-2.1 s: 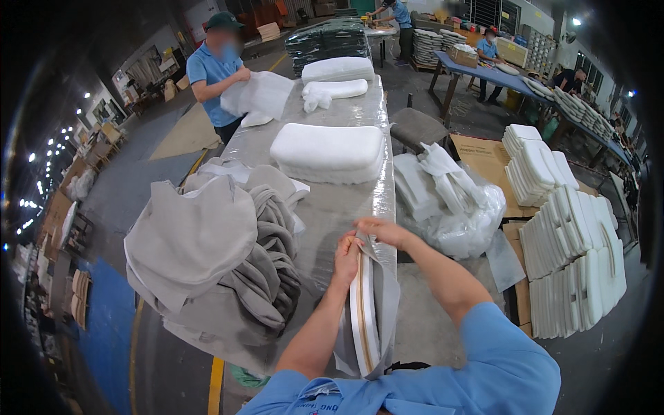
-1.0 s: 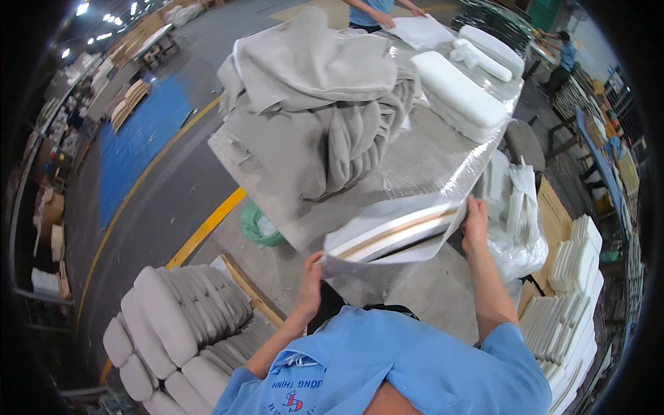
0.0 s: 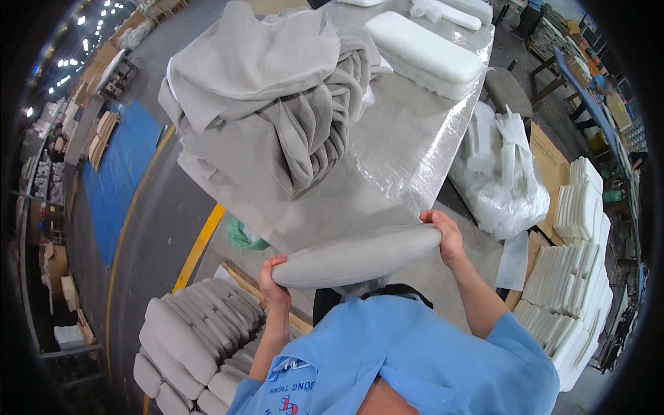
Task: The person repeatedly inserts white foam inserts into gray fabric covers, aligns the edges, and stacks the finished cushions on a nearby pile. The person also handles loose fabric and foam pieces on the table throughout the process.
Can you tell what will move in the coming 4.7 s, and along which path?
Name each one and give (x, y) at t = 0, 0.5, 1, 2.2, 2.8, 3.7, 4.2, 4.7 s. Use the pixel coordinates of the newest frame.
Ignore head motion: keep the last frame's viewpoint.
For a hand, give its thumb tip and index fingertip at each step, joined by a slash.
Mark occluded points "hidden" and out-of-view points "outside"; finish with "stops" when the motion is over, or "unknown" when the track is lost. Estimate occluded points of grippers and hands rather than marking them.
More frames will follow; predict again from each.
gray fabric-covered foam cushion: (358, 258) (363, 270) (381, 223) (371, 265) (362, 262) (365, 263) (366, 263) (354, 258)
left hand: (264, 261)/(282, 260) (269, 265)/(285, 274) (332, 177)/(353, 182) (348, 231)/(347, 227) (322, 235)/(316, 242) (313, 256)/(313, 251) (303, 264)/(313, 263) (263, 265)/(284, 262)
right hand: (433, 212)/(421, 215) (404, 226)/(415, 226) (394, 259)/(401, 213) (408, 217)/(412, 211) (385, 199)/(385, 210) (392, 208)/(387, 208) (403, 216)/(395, 225) (425, 201)/(406, 220)

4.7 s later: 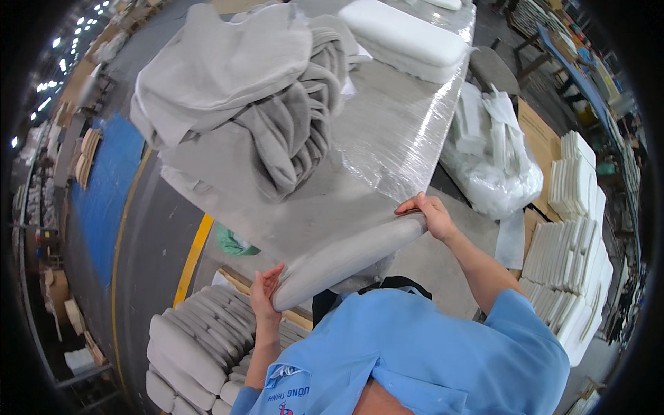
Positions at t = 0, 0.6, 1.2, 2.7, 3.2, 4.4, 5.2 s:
gray fabric-covered foam cushion: (349, 257) (338, 241) hidden (364, 259) (362, 255) (345, 262) (345, 258)
left hand: (257, 272)/(278, 267) (232, 264)/(252, 256) (235, 265)/(254, 257) (329, 225)/(323, 223) (326, 224)/(323, 227) (288, 287)/(291, 281) (286, 300)/(296, 290)
right hand: (418, 192)/(399, 212) (243, 191)/(242, 171) (26, 155)/(43, 117) (378, 224)/(378, 212) (369, 201)/(374, 202) (427, 212)/(422, 192) (413, 260)/(411, 224)

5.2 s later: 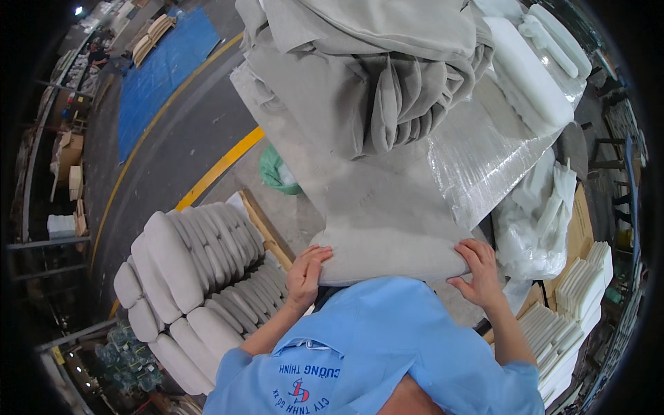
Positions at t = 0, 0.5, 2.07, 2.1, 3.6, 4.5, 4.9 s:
gray fabric-covered foam cushion: (392, 247) (387, 248) (166, 365) (162, 371) (126, 387) (153, 358) (164, 354)
left hand: (313, 260)/(326, 254) (290, 233)/(324, 235) (217, 401)/(214, 387) (211, 406)/(208, 392) (211, 410)/(209, 407) (145, 342)/(143, 349) (158, 340)/(155, 344)
right hand: (449, 279)/(463, 246) (482, 235)/(470, 225) (128, 276)/(129, 272) (134, 275)/(135, 273) (130, 361)/(134, 359) (172, 297)/(161, 289) (175, 296)/(164, 288)

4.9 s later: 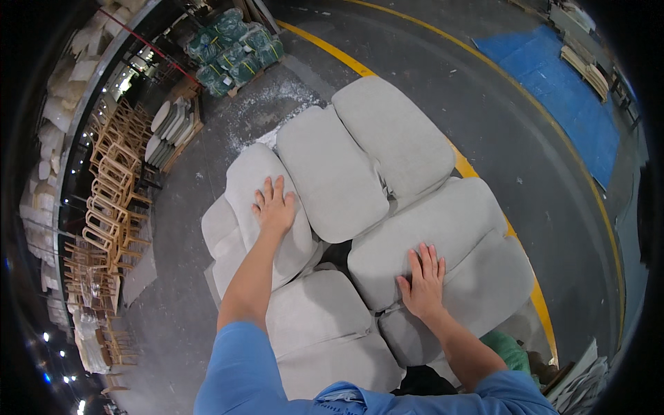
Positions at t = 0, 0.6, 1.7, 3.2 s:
left hand: (293, 192)/(279, 175) (296, 194)/(285, 176) (305, 241)/(289, 218) outside
right hand: (401, 278)/(413, 251) (396, 263)/(403, 239) (327, 194)/(332, 169) outside

